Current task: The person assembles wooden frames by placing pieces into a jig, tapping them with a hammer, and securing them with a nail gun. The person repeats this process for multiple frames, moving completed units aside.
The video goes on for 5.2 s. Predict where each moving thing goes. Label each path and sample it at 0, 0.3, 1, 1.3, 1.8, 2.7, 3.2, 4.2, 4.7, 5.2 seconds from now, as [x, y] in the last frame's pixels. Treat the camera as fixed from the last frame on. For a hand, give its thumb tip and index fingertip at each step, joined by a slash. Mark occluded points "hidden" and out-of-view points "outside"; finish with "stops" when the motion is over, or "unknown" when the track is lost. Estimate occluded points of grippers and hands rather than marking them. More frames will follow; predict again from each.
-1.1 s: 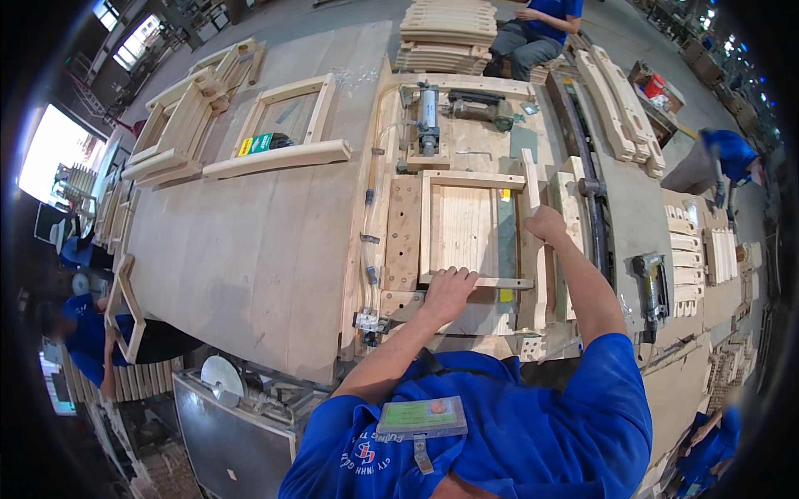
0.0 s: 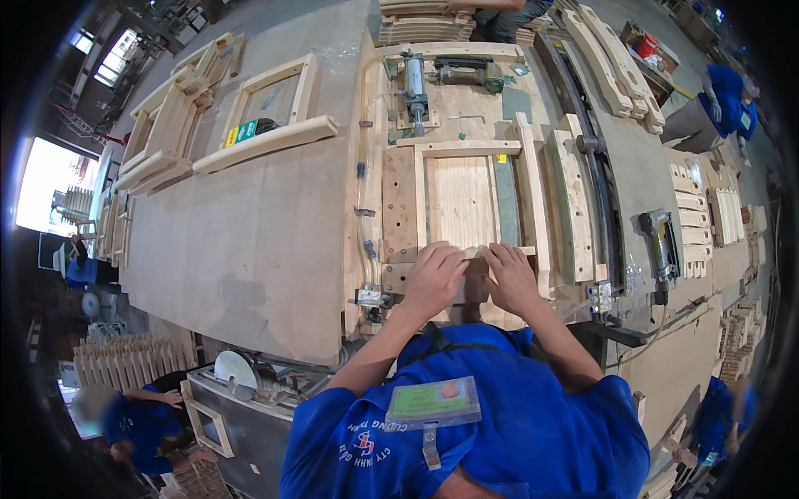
metal-headed hammer: [594, 168] [594, 168] [576, 163] [602, 170] [540, 274] [487, 94] [564, 160] stops
grey pneumatic nail gun: [659, 247] [659, 247] [659, 247] [659, 247] [659, 247] hidden hidden [600, 267] [552, 268] [555, 200]
left hand: [463, 265]/[463, 256] [489, 234]/[486, 234] [491, 228]/[485, 230] [486, 229]/[480, 232] [489, 231]/[482, 236] [490, 232]/[482, 235] [522, 243]/[509, 253] [564, 296]/[559, 302] [548, 293]/[541, 306] [551, 228]/[544, 245]
right hand: [489, 274]/[492, 252] [604, 301]/[626, 283] [575, 201]/[583, 193] [606, 217]/[597, 223] [545, 311]/[539, 323] [512, 150]/[513, 175] [572, 200]/[582, 199] [598, 266]/[597, 271] [545, 275]/[552, 266] [550, 203]/[556, 201]

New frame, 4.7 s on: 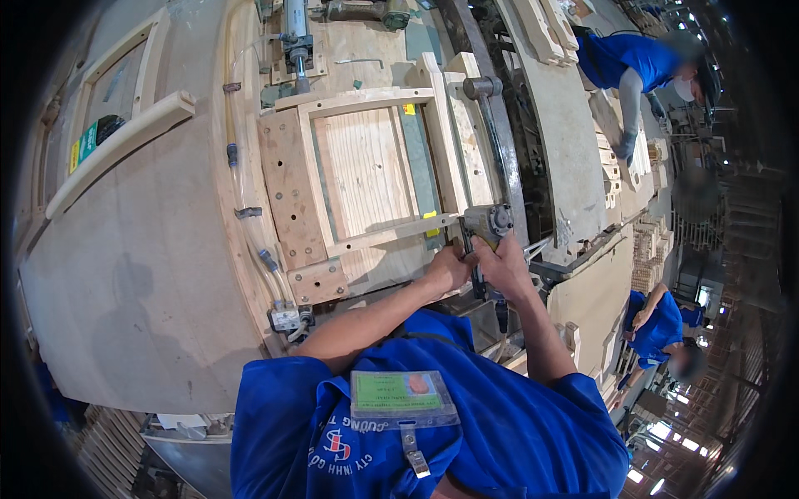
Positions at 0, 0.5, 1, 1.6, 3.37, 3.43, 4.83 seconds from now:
grey pneumatic nail gun: [487, 237] [491, 166] [464, 100] [351, 96] [358, 233] [359, 234] [582, 205]
left hand: [475, 254]/[468, 266] [476, 187]/[466, 205] [455, 129]/[449, 146] [376, 117]/[383, 117] [401, 229]/[412, 226] [399, 231]/[411, 229] [401, 231]/[387, 216]
right hand: [475, 241]/[479, 228] [479, 164]/[483, 160] [450, 103]/[460, 101] [367, 114]/[362, 92] [377, 248]/[359, 223] [375, 248]/[359, 223] [514, 278]/[510, 271]

